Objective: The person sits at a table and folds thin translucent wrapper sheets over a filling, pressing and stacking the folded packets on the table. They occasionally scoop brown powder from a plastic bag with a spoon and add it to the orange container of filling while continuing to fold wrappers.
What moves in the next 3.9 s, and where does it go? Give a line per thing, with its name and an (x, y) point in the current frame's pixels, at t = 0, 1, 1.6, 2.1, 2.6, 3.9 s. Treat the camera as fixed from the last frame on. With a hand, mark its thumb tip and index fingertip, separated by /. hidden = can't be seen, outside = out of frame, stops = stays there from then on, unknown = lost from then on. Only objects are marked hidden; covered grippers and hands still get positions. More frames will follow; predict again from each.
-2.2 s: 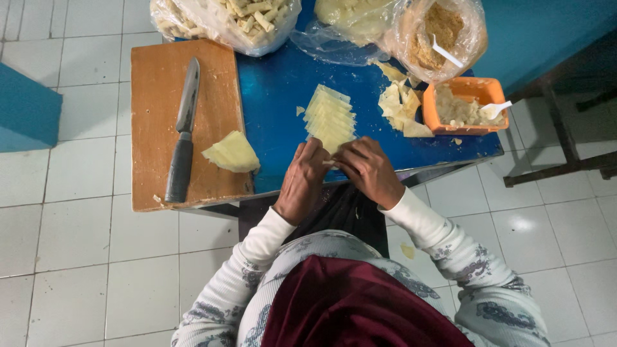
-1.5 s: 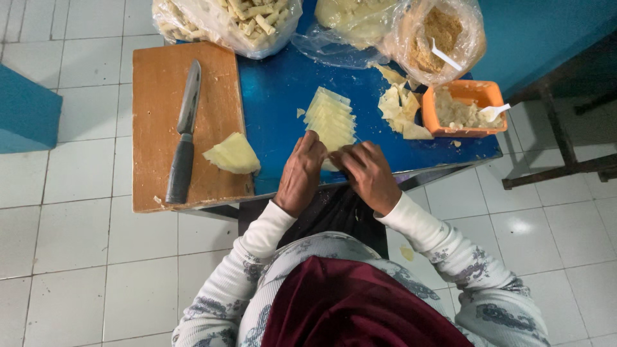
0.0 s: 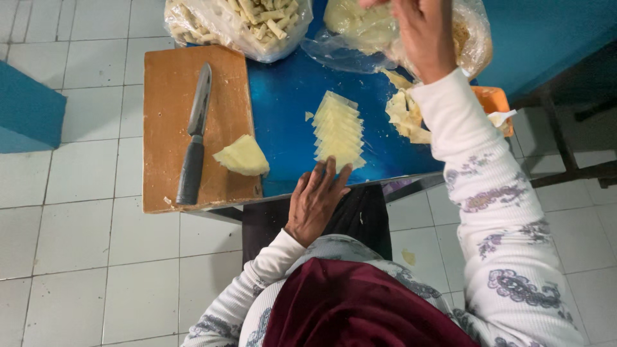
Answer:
white plastic powder spoon: hidden (452, 67) (438, 74) (353, 158) (352, 161) (450, 66)
left hand: (346, 190)/(348, 163) (341, 190)/(345, 165) (334, 182)/(333, 165) (322, 168)/(313, 161) (319, 167)/(314, 162) (317, 172)/(322, 160)

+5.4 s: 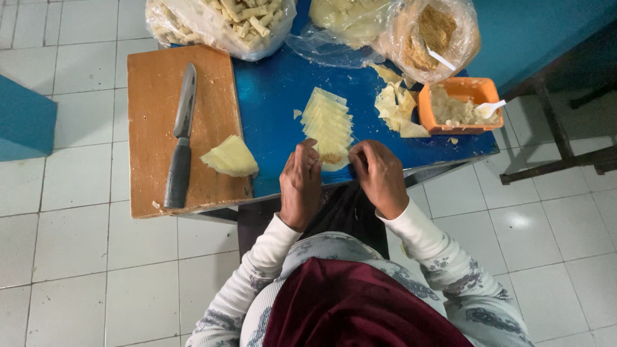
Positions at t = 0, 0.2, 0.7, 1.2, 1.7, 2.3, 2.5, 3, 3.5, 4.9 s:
left hand: (318, 162)/(314, 143) (319, 161)/(318, 141) (331, 175)/(326, 152) (324, 155)/(326, 153) (328, 161)/(327, 154) (327, 153)/(327, 149) (327, 151)/(324, 150) (328, 156)/(329, 148) (321, 156)/(321, 146) (341, 183)/(341, 155)
right hand: (352, 156)/(356, 152) (351, 157)/(349, 149) (346, 163)/(346, 158) (342, 151)/(342, 143) (337, 160)/(338, 149) (340, 157)/(337, 148) (347, 156)/(338, 146) (334, 151)/(337, 145) (337, 155)/(334, 144) outside

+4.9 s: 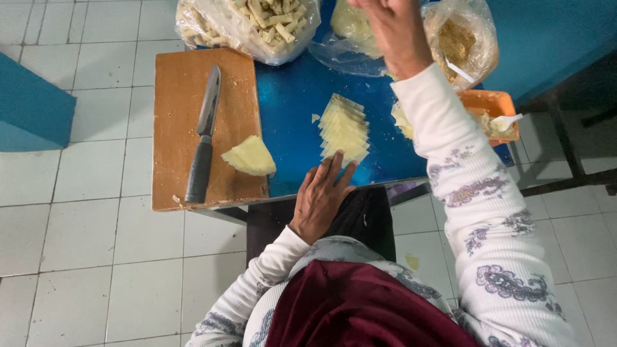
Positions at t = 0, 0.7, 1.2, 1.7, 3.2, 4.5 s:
white plastic powder spoon: (458, 70) (453, 61) (455, 67) (448, 79) (363, 145) (450, 74)
left hand: (352, 188)/(354, 160) (348, 188)/(350, 162) (347, 187)/(349, 162) (337, 179)/(338, 161) (328, 158)/(326, 155) (338, 172)/(336, 151)
right hand: outside (469, 67)/(468, 66) (466, 71)/(462, 65) (464, 92)/(461, 83) (388, 146)/(384, 140) (363, 157)/(360, 150)

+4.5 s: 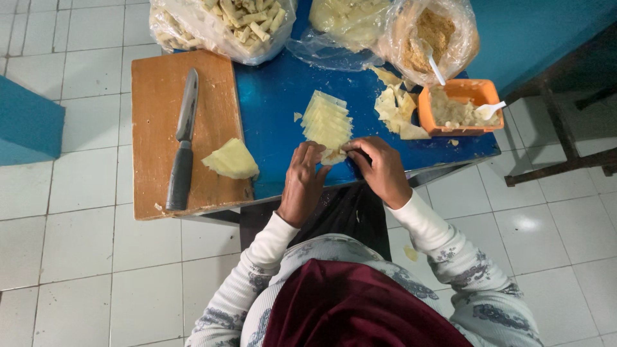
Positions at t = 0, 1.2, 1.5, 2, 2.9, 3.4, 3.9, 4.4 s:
thin pale yellow wrapper: (333, 154) (329, 150) (330, 150) (327, 148) (325, 143) (324, 139) (327, 128) (335, 111)
left hand: (327, 169)/(324, 149) (324, 148)/(325, 146) (326, 150)/(326, 148) (323, 144)/(322, 143) (323, 146)/(324, 135) (320, 148)/(317, 134) (328, 168)/(328, 148) (333, 168)/(332, 148)
right hand: (352, 153)/(348, 146) (337, 152)/(335, 143) (335, 154)/(336, 142) (331, 148)/(332, 139) (332, 143)/(332, 136) (339, 142)/(331, 130) (340, 131)/(325, 115) (339, 117)/(337, 108)

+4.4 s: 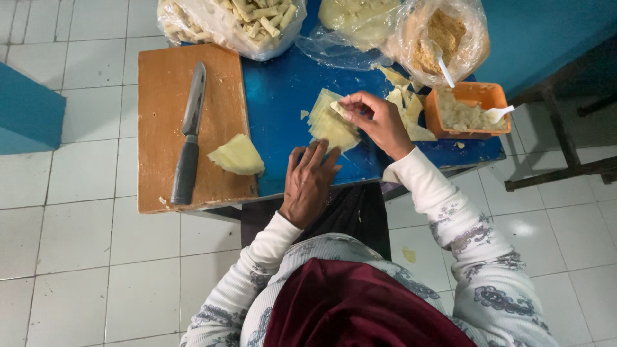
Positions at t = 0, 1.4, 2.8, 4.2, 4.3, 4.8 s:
white plastic powder spoon: (443, 67) hidden (459, 54) (375, 116) (415, 82) (439, 69)
left hand: (337, 167)/(336, 147) (316, 154)/(305, 139) (317, 151)/(309, 146) (327, 148)/(319, 140) (330, 151)/(321, 140) (333, 159)/(326, 137)
right hand: (344, 116)/(342, 107) outside (481, 61)/(473, 53) (401, 116)/(397, 116) (440, 93)/(433, 91) (365, 139)/(364, 129)

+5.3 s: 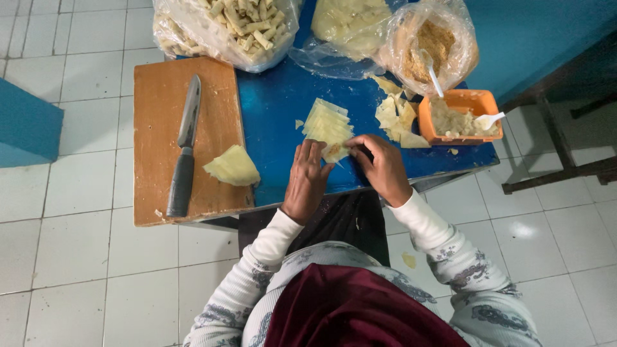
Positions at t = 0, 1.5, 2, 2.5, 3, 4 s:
thin pale yellow wrapper: (334, 151) (333, 147) (329, 151) (329, 148) (327, 147) (324, 125)
left hand: (332, 166)/(325, 144) (329, 155)/(326, 151) (326, 150)/(325, 147) (324, 149)/(322, 143) (323, 143)/(325, 138) (325, 165)/(324, 144)
right hand: (353, 151)/(350, 143) (339, 143)/(339, 138) (337, 153)/(334, 142) (329, 147)/(328, 140) (329, 147)/(326, 137) (332, 120)/(306, 95)

